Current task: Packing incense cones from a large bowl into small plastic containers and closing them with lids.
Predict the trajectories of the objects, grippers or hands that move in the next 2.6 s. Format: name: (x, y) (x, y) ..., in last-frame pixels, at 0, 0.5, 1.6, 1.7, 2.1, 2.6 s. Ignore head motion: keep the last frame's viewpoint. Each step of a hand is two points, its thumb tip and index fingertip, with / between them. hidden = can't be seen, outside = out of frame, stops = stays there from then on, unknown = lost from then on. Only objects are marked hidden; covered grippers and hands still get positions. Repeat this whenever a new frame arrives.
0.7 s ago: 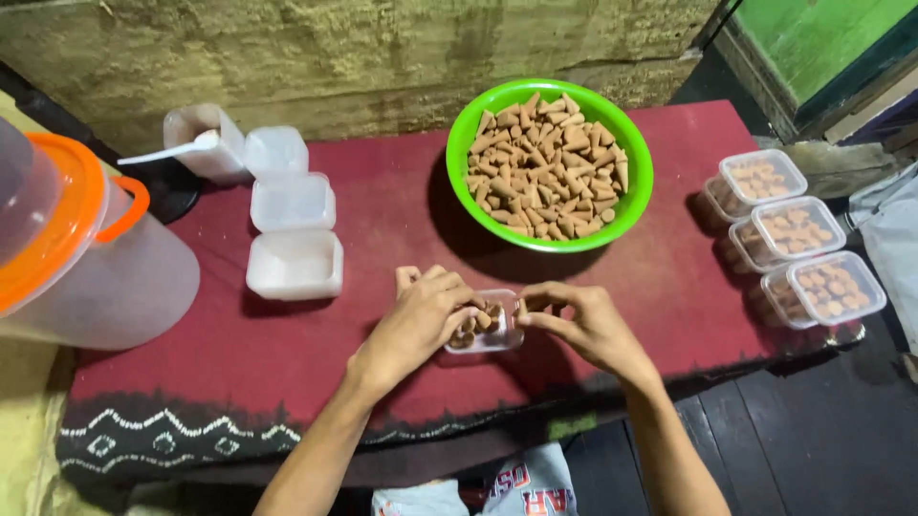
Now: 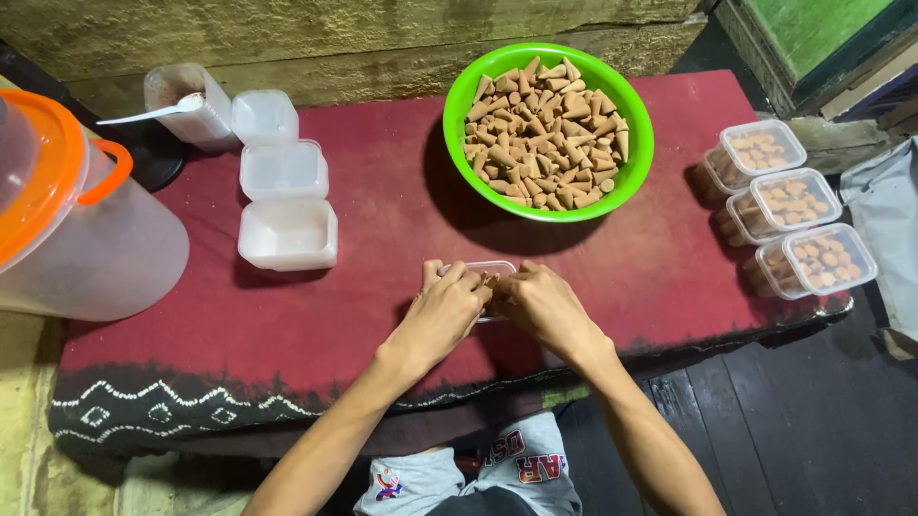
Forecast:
left hand: (483, 308)/(481, 305) (485, 308)/(482, 303) (484, 315)/(476, 309) (481, 317)/(477, 308) (470, 312)/(464, 306) (460, 312)/(456, 311)

